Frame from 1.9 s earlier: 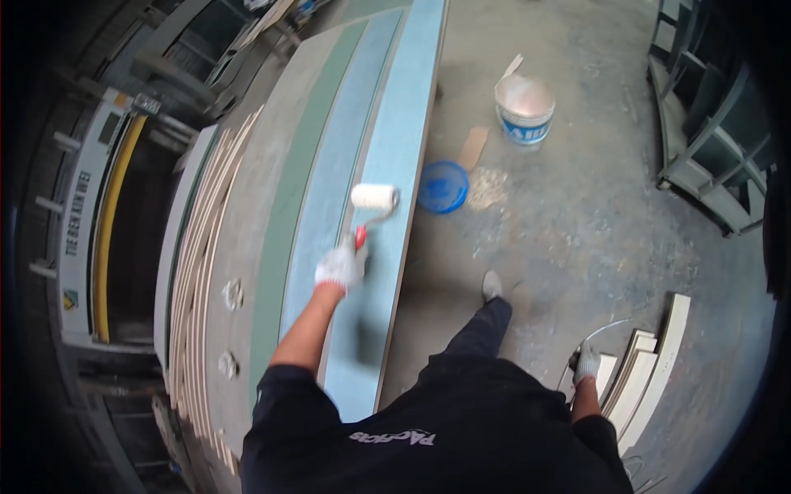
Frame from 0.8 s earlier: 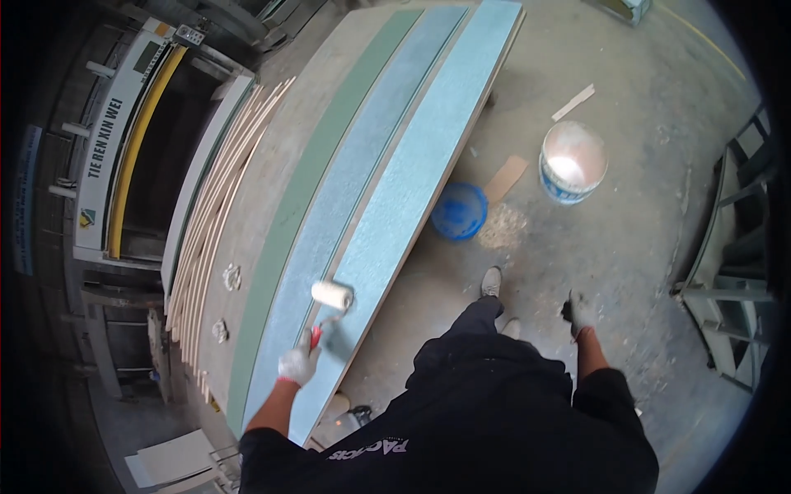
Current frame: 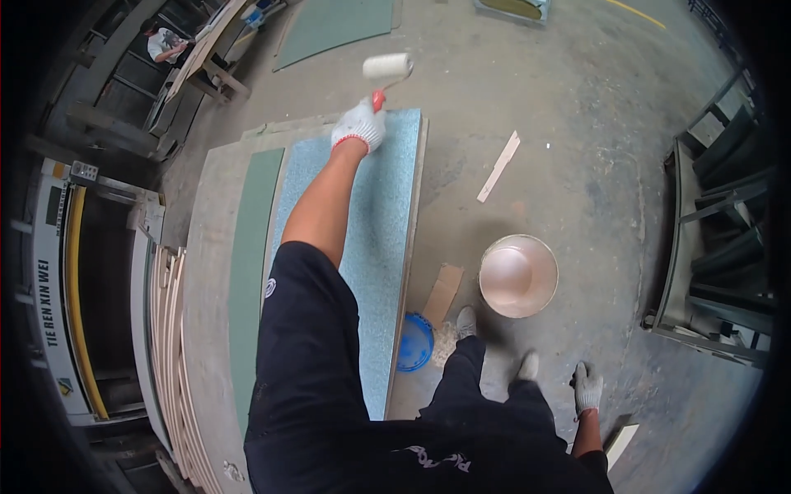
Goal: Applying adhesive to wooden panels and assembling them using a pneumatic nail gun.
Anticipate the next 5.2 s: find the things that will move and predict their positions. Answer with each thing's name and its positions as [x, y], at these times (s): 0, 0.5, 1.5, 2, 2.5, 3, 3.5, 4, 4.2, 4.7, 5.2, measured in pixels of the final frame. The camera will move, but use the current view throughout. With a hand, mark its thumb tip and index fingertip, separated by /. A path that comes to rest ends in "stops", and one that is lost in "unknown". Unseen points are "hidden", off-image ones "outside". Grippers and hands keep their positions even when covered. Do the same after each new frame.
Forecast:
white paint roller with red handle: [387, 77] [366, 296] [361, 401] outside [460, 413] [527, 333] [530, 307] [534, 314] [540, 322] [540, 322] hidden
left hand: [381, 123]/[368, 123] [361, 355]/[340, 330] [358, 447]/[341, 429] outside [476, 449]/[451, 435] [530, 378]/[508, 362] [500, 421]/[488, 416] [509, 421]/[504, 420] [503, 424]/[502, 430] [512, 472]/[506, 468] outside
right hand: [581, 364]/[579, 365] [580, 299]/[578, 306] [576, 355]/[574, 361] [509, 385]/[510, 384] [494, 426]/[494, 426] [522, 364]/[517, 365] [534, 335]/[544, 331] [539, 330]/[546, 325] [531, 357]/[537, 360] [487, 473]/[490, 459] outside

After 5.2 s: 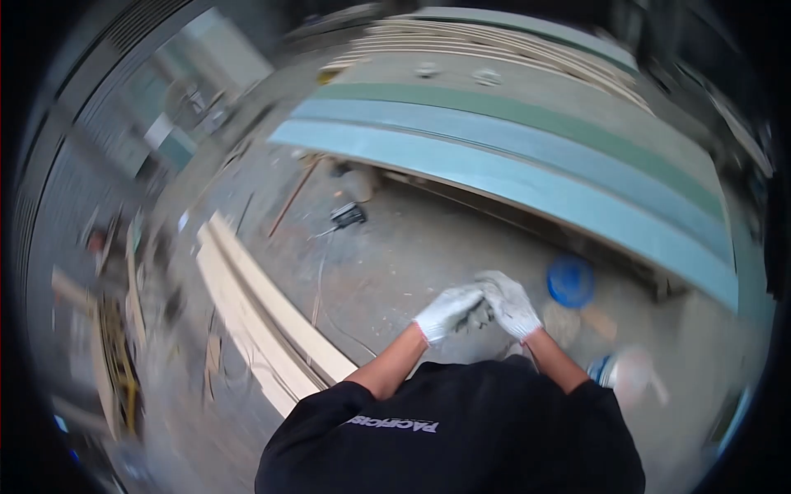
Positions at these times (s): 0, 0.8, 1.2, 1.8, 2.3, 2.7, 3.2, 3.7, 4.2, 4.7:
long light-blue board coated with glue: [531, 188] [456, 172] [416, 165] [369, 157] [383, 168] stops
long wood-grain laminate strip with blue back: [538, 144] [538, 144] [538, 144] [538, 144] [538, 144] [538, 144] [538, 144] [538, 144] [339, 102] [352, 111]
left hand: [477, 292]/[487, 295] [392, 247]/[392, 249] [334, 306]/[334, 315] [271, 227]/[272, 231] [272, 203]/[274, 208] [264, 155]/[267, 155] [268, 150]/[272, 147] [256, 142]/[258, 141] [299, 103]/[306, 96] [300, 104]/[309, 101]
right hand: [483, 285]/[478, 279] [489, 144]/[484, 159] [396, 113]/[398, 120] [329, 111]/[335, 115] [319, 98]/[323, 99] [292, 117]/[301, 118] [286, 122]/[296, 126] [323, 111]/[317, 114] [311, 115]/[307, 121] [316, 134]/[317, 135]

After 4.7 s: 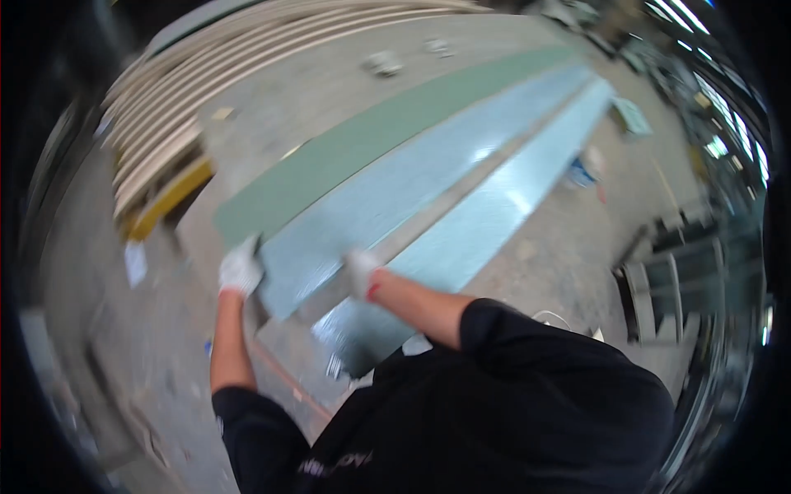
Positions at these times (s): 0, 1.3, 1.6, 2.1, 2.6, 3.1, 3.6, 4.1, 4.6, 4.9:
long wood-grain laminate strip with blue back: [433, 167] [460, 151] [453, 152] [475, 142] [477, 154] [474, 159] [487, 150] [494, 143] [499, 137] [503, 134]
left hand: [253, 252]/[258, 230] [270, 203]/[252, 216] [271, 213]/[257, 217] [266, 208]/[253, 217] [262, 214]/[246, 236] [265, 228]/[253, 249] [264, 232]/[248, 253] [428, 152]/[411, 154] [475, 158]/[461, 158] [474, 159]/[459, 160]
right hand: [347, 260]/[345, 261] [377, 243]/[363, 250] [452, 161]/[448, 153] [485, 112]/[482, 109] [467, 108]/[473, 109] [470, 110]/[476, 113] [485, 106]/[491, 110] [507, 110]/[511, 115] [523, 131]/[518, 128] [541, 123]/[531, 111]

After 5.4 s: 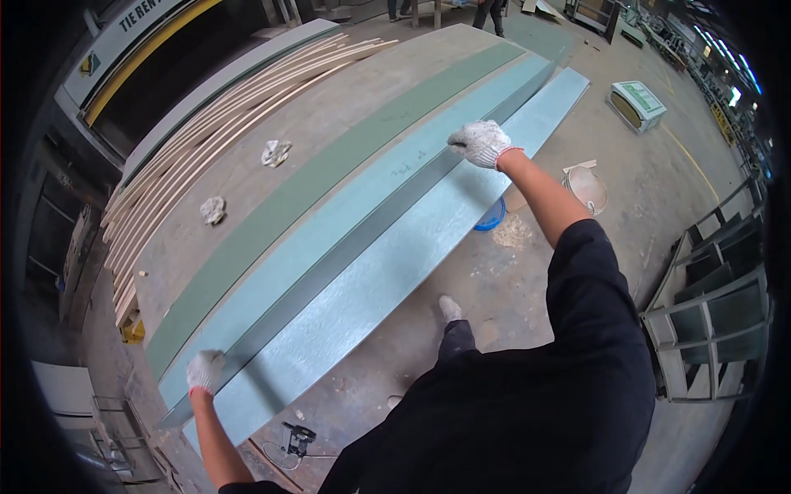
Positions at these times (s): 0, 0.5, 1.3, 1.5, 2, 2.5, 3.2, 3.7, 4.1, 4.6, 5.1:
long wood-grain laminate strip with blue back: [383, 217] [445, 169] [428, 179] [439, 171] [449, 162] [458, 155] [448, 168] [461, 178] [459, 190] [431, 228] [414, 255]
left hand: [222, 357]/[221, 356] [223, 354]/[223, 358] [358, 234]/[355, 234] [360, 240]/[357, 241] [359, 242]/[358, 240] [351, 245]/[346, 247] [374, 239]/[367, 234] [400, 259]/[397, 246] [414, 268]/[413, 252] [345, 256]/[328, 254] [345, 270]/[332, 276]
right hand: [453, 148]/[454, 145] [464, 141]/[465, 139] [466, 135]/[469, 131] [469, 134]/[469, 133] [477, 138]/[477, 136] [471, 138]/[470, 139] [499, 124]/[489, 121] [519, 147]/[511, 140] [530, 164]/[518, 154] [520, 172]/[524, 159] [515, 167]/[506, 178]

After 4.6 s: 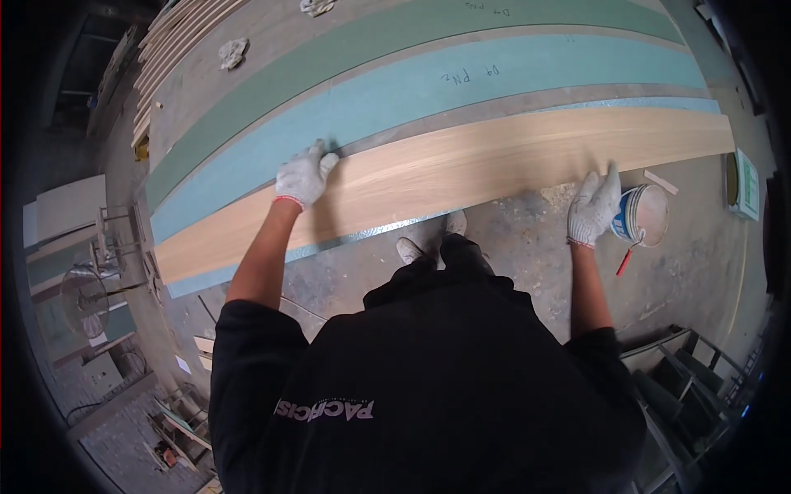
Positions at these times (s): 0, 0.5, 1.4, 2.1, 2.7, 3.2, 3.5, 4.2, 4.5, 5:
long wood-grain laminate strip with blue back: [445, 170] [418, 181] [328, 201] [205, 270] [171, 258] [183, 271] [185, 277] [167, 281] [170, 277] [173, 273]
left hand: [337, 154]/[325, 140] [332, 167]/[323, 162] [276, 238]/[255, 223] [188, 310]/[184, 305] [183, 296]/[168, 280] [189, 295]/[168, 277] [190, 294]/[169, 275] [183, 297]/[170, 279] [189, 294]/[175, 276] [189, 294]/[180, 275]
right hand: [592, 174]/[607, 163] [593, 158]/[577, 157] [538, 105]/[556, 96] [179, 232]/[184, 221] [165, 245]/[173, 241] [173, 245]/[178, 242] [169, 252]/[175, 249] [169, 254]/[176, 249] [172, 250]/[177, 246] [175, 248]/[179, 246]

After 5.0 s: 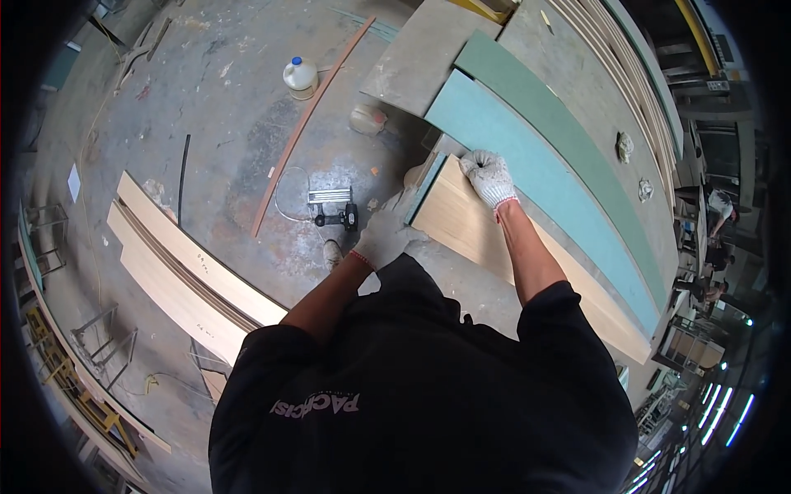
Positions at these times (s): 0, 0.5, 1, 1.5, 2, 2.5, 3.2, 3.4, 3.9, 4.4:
long wood-grain laminate strip with blue back: [546, 253] [543, 254] [543, 252] [504, 245] [491, 244] [489, 238] [491, 241] [487, 247] [494, 251] [503, 251]
left hand: [419, 234]/[409, 186] [418, 232]/[405, 182] [411, 230]/[403, 182] [403, 226]/[386, 192] [408, 204]/[398, 197] [409, 204]/[414, 205] [375, 193]/[382, 193] [402, 200]/[407, 200] [414, 222]/[404, 192] [419, 223]/[410, 194]
right hand: [464, 162]/[464, 164] [461, 160]/[461, 162] [459, 158]/[459, 159] [459, 143]/[467, 136] [430, 139]/[437, 136] [433, 144]/[439, 136] [437, 142]/[437, 130] [435, 140]/[435, 129] [452, 156]/[453, 145] [452, 156]/[458, 150]

